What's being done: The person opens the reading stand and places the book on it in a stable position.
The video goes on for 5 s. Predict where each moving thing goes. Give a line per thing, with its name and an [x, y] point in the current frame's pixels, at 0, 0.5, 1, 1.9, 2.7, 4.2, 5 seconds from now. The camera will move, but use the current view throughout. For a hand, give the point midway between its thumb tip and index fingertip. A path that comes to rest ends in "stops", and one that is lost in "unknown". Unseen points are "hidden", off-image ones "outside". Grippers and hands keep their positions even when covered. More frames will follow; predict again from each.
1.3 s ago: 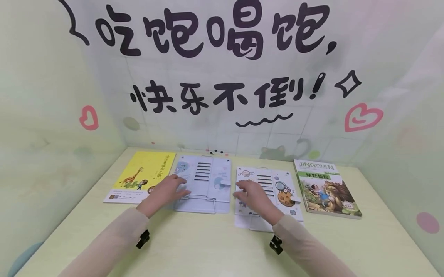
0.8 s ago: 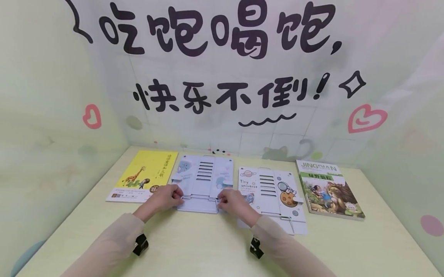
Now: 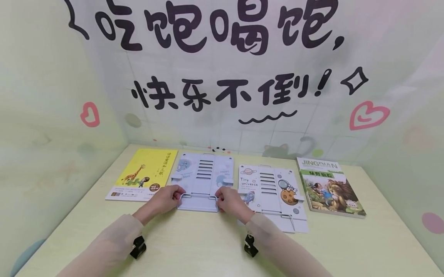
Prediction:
left hand: [177, 199] [175, 199] [173, 200] [173, 206] [165, 169] [170, 171] [169, 167]
right hand: [210, 200] [210, 201] [210, 202] [211, 199] [229, 174] stops

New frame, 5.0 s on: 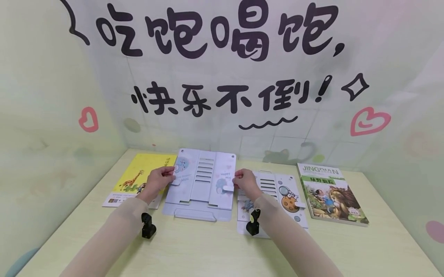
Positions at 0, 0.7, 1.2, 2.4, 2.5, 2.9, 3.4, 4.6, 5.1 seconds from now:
pale blue folding reading stand: [202, 185] [202, 182] [202, 181] [202, 184] [202, 184] [201, 184] [201, 185] [194, 197] [189, 204]
left hand: [168, 172] [166, 171] [164, 171] [198, 144] [203, 145] [214, 154] [215, 156] [203, 171] [193, 181]

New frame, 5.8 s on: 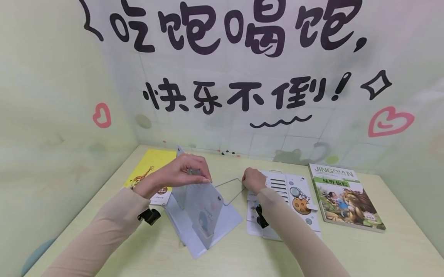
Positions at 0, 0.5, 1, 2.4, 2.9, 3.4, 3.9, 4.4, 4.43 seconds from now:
pale blue folding reading stand: [196, 203] [196, 203] [196, 203] [195, 208] [198, 209] stops
left hand: [202, 182] [201, 183] [202, 183] [203, 183] [202, 185] [203, 188] [205, 190] [211, 191] [212, 192]
right hand: [237, 182] [236, 182] [237, 181] [221, 201] [227, 210] [219, 219] [214, 222] stops

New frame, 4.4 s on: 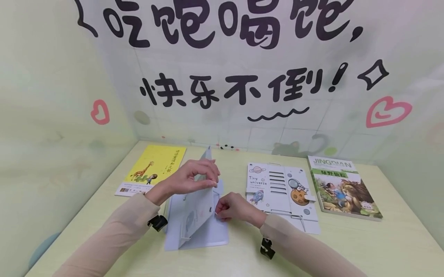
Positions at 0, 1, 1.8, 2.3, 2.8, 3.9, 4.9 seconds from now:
pale blue folding reading stand: [196, 205] [199, 205] [199, 205] [199, 204] [200, 199] [203, 185] [205, 171]
left hand: [209, 185] [213, 187] [214, 186] [213, 172] [199, 150] [185, 153] [170, 157]
right hand: [212, 216] [212, 217] [212, 216] [213, 231] [195, 236] [222, 199] [232, 165]

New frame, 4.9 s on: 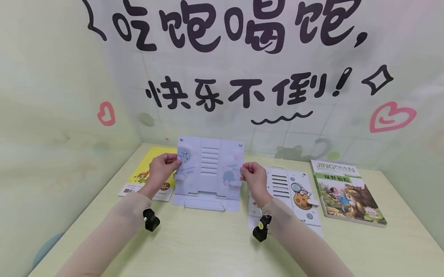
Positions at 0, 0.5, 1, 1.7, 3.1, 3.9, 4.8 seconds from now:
pale blue folding reading stand: [209, 173] [210, 172] [207, 173] [205, 201] stops
yellow book with giraffe cover: [156, 171] [156, 171] [156, 171] [156, 171] [148, 168] [142, 161] [201, 131]
left hand: [173, 158] [173, 157] [173, 158] [132, 169] unknown
right hand: [235, 167] [235, 165] [237, 165] [168, 196] [161, 196] [154, 186] [220, 151]

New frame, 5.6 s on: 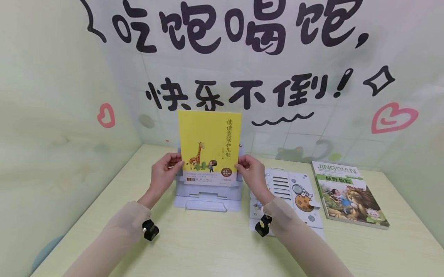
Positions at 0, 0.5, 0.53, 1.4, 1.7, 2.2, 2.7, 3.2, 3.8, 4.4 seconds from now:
yellow book with giraffe cover: [210, 148] [210, 157] [209, 157] [209, 167] stops
left hand: [177, 159] [177, 167] [177, 167] [178, 173] [178, 173] [178, 172] [181, 162] [215, 170] [250, 200] [259, 221]
right hand: [230, 164] [229, 169] [228, 169] [227, 178] [227, 178] [229, 178] [246, 174] [278, 181] [303, 204] [300, 221]

